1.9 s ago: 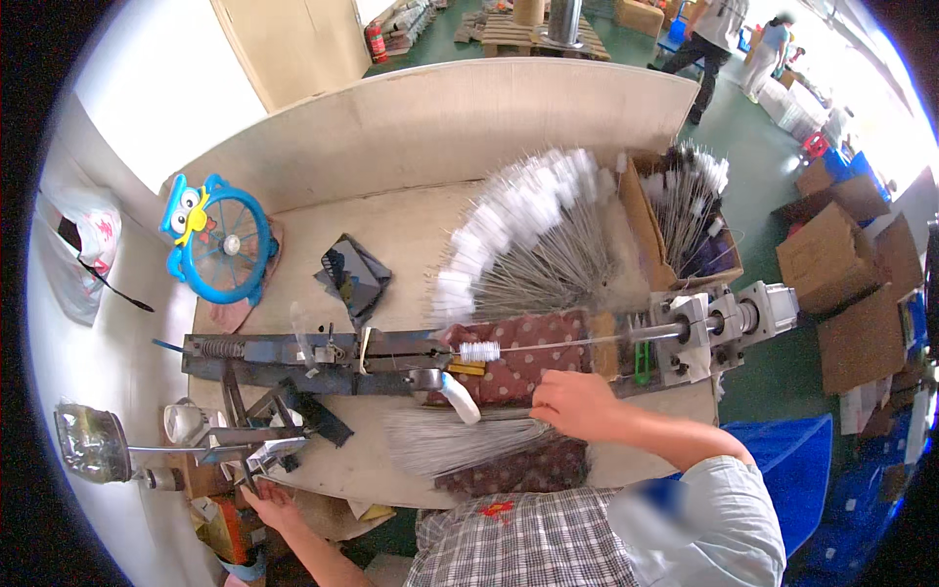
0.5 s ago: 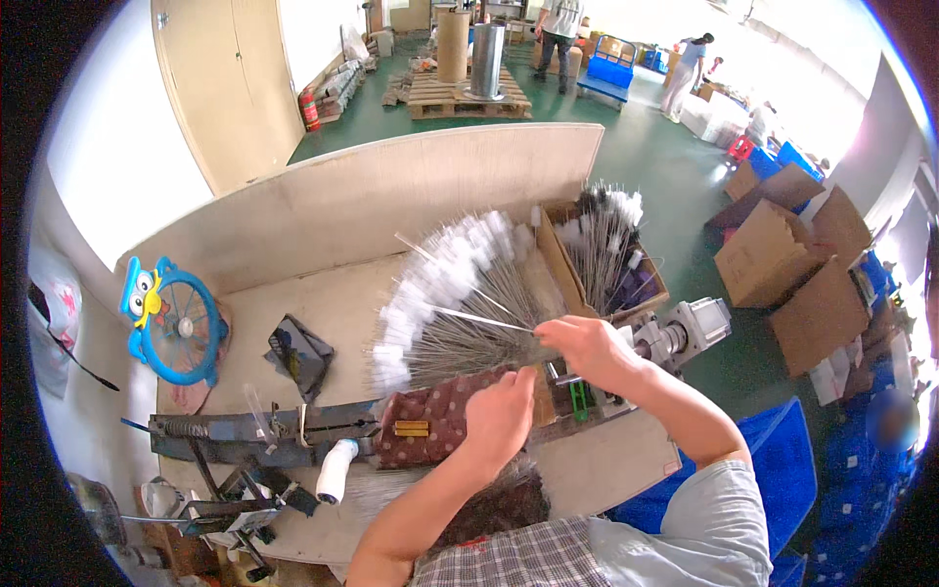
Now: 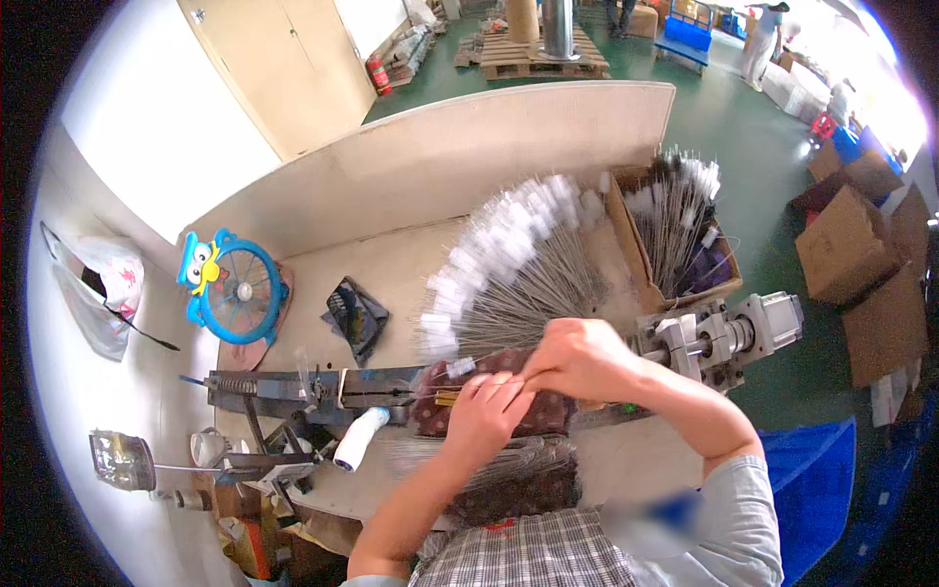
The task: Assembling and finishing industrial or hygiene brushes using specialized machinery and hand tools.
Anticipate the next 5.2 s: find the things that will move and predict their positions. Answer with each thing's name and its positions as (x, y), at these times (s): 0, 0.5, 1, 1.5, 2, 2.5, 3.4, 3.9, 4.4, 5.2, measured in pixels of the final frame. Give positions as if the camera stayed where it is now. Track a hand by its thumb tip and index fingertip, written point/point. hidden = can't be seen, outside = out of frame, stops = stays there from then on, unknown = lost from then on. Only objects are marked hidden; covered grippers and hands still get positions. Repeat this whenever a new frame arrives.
wire brush with white bristles: (481, 362) (481, 362) (481, 362) (472, 342) (463, 301) hidden hidden hidden hidden hidden
small brass comb tool: (446, 398) (446, 398) (446, 398) (446, 398) (446, 398) (446, 398) (488, 363) (521, 365) (443, 380) hidden
white-handled clamp lever: (359, 437) (367, 440) (439, 431) (427, 428) stops
tuft of white bristles: hidden hidden hidden hidden hidden (321, 455) (447, 404) (498, 378) (432, 393) (424, 395)
left hand: (522, 410)/(529, 394) (348, 422)/(394, 425) (448, 416)/(447, 407) (422, 436)/(409, 425) (373, 470)/(368, 462) (331, 456)/(345, 453) (451, 407)/(460, 412) (496, 382)/(504, 382) (444, 396)/(457, 400) (441, 397)/(445, 387)
right hand: (533, 387)/(532, 376) (439, 393)/(444, 390) (489, 434)/(469, 421) (491, 349)/(485, 346) (494, 302)/(498, 302) (493, 325)/(484, 316) (505, 371)/(499, 353) (535, 370)/(528, 358) (457, 386)/(460, 373) (459, 405)/(450, 383)

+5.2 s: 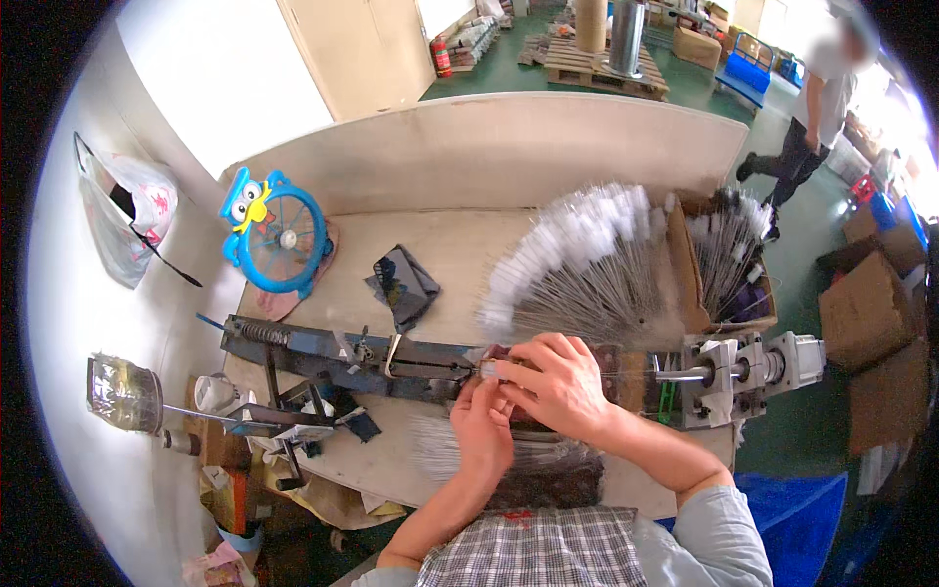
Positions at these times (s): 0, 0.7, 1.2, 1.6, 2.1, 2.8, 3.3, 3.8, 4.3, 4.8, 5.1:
wire brush stem with white bristles: hidden hidden hidden hidden (530, 376) (552, 376) stops
white-handled clamp lever: (475, 407) (475, 407) (475, 407) (475, 407) (475, 407) (475, 407) (475, 407) (489, 406) (421, 418) stops
tuft of white bristles: (489, 371) (494, 372) (493, 371) (493, 370) (499, 374) (515, 379) stops
yellow paper sack: (340, 506) (340, 506) (340, 506) (340, 506) (340, 506) (340, 506) (340, 506) (340, 506) (340, 506) (339, 484) (335, 483)
left hand: (488, 379)/(493, 369) (479, 380)/(490, 371) (479, 380)/(490, 370) (494, 379)/(494, 367) (442, 380)/(488, 366) (381, 435)/(389, 421) (281, 463)/(298, 459) (500, 409)/(495, 401) (355, 478)/(371, 471) (341, 526)/(327, 512) (353, 527)/(328, 510)
right hand: (510, 388)/(507, 364) (507, 390)/(501, 364) (511, 389)/(505, 367) (517, 387)/(511, 367) (548, 389)/(547, 374) (561, 436)/(562, 430) (557, 446)/(562, 444) (544, 451)/(550, 443) (571, 437)/(576, 427) (599, 416)/(606, 415) (591, 416)/(597, 414)

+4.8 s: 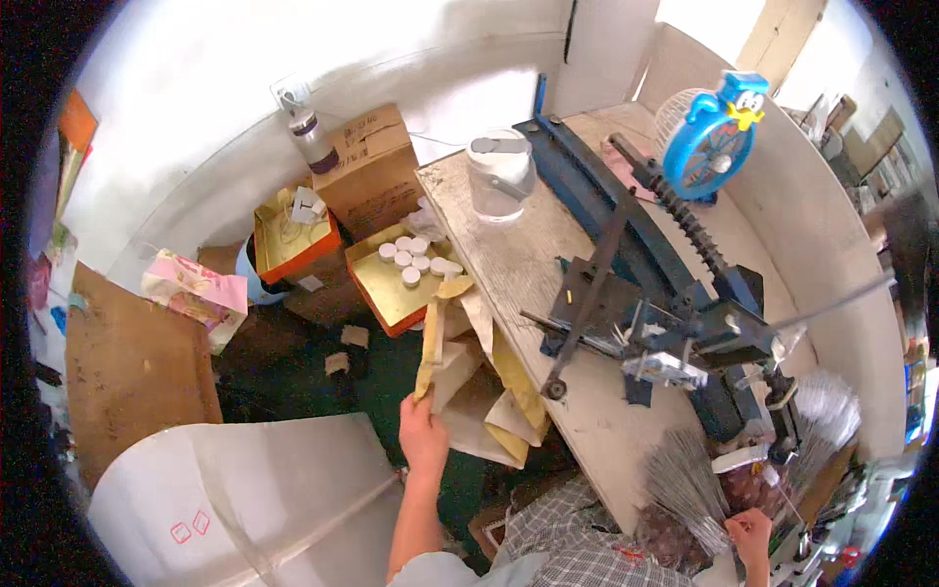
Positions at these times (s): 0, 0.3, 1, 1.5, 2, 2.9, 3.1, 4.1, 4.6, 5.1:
wire brush stem with white bristles: (781, 490) (781, 490) (781, 490) (781, 490) (781, 490) (802, 472) (808, 467) hidden hidden hidden
thin bare wire stem: hidden hidden hidden hidden hidden hidden (789, 473) (794, 501) (787, 495) (796, 493)
white-handled clamp lever: (738, 458) (738, 458) (738, 458) (738, 458) (738, 458) (738, 458) (738, 458) (734, 453) (762, 479) (753, 466)
yellow paper sack: (477, 374) (484, 376) (477, 375) (492, 408) stops
left hand: (433, 416)/(434, 389) (454, 434)/(447, 394) (458, 435)/(440, 395) (448, 433)/(441, 406) (704, 485)/(714, 468) (774, 526)/(790, 523) (749, 556)/(768, 558) (708, 447)/(716, 471) (742, 468)/(717, 474) (720, 471)/(721, 459)
right hand: (730, 524)/(732, 527) (736, 522)/(736, 523) (739, 523)/(742, 526) (729, 514)/(728, 517) (734, 549)/(737, 539) (761, 544)/(766, 541) (794, 516)/(796, 511) (772, 458)/(770, 452) (767, 447)/(768, 445) (733, 502)/(734, 495)

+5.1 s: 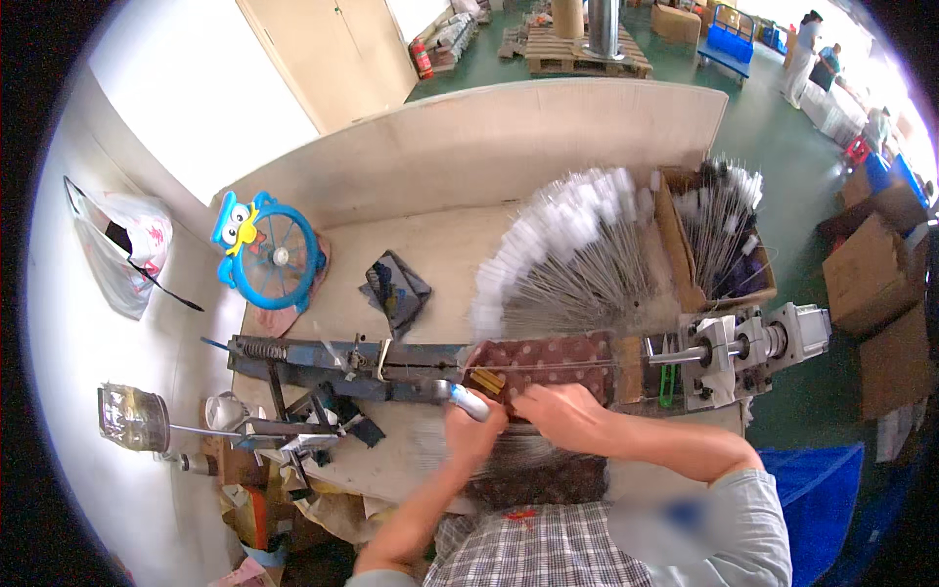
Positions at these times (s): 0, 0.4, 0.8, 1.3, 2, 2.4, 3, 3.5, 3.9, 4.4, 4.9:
small brass comb tool: (487, 379) hidden hidden hidden hidden hidden (566, 365) (574, 372) stops
left hand: (499, 406)/(487, 400) (436, 401)/(427, 398) (448, 382)/(441, 364) (448, 374)/(434, 358) (450, 371)/(435, 350) (455, 367)/(443, 354) (460, 356)/(446, 339) (447, 394)/(440, 378) (368, 435)/(372, 432) (459, 400)/(457, 392) (420, 377)/(419, 354)
right hand: (536, 415)/(528, 411) (476, 372)/(479, 352) (480, 391)/(476, 363) (531, 391)/(535, 374) (551, 389)/(558, 374) (558, 391)/(563, 377) (570, 377)/(571, 358) (487, 385)/(486, 372) (496, 381)/(491, 362) (501, 383)/(488, 361) (709, 307)/(701, 301)

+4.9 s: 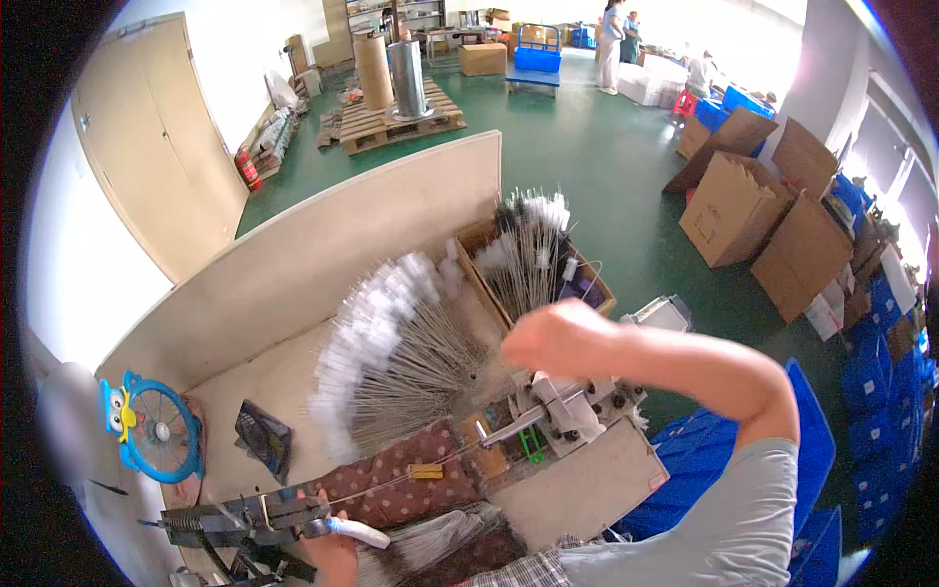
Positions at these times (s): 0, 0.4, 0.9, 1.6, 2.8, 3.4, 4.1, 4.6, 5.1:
left hand: (314, 514)/(305, 493) (296, 569)/(288, 560) (467, 395)/(471, 380) (493, 321)/(484, 319) (503, 323)/(507, 315) (508, 326)/(498, 319) (510, 336)/(497, 322) stops
right hand: (527, 361)/(517, 359) (561, 315)/(555, 312) (537, 283)/(540, 279) (540, 313)/(538, 312) (563, 314)/(555, 308) (556, 313)/(556, 306) (517, 288)/(517, 289) (513, 291)/(513, 290) (529, 294)/(528, 292)

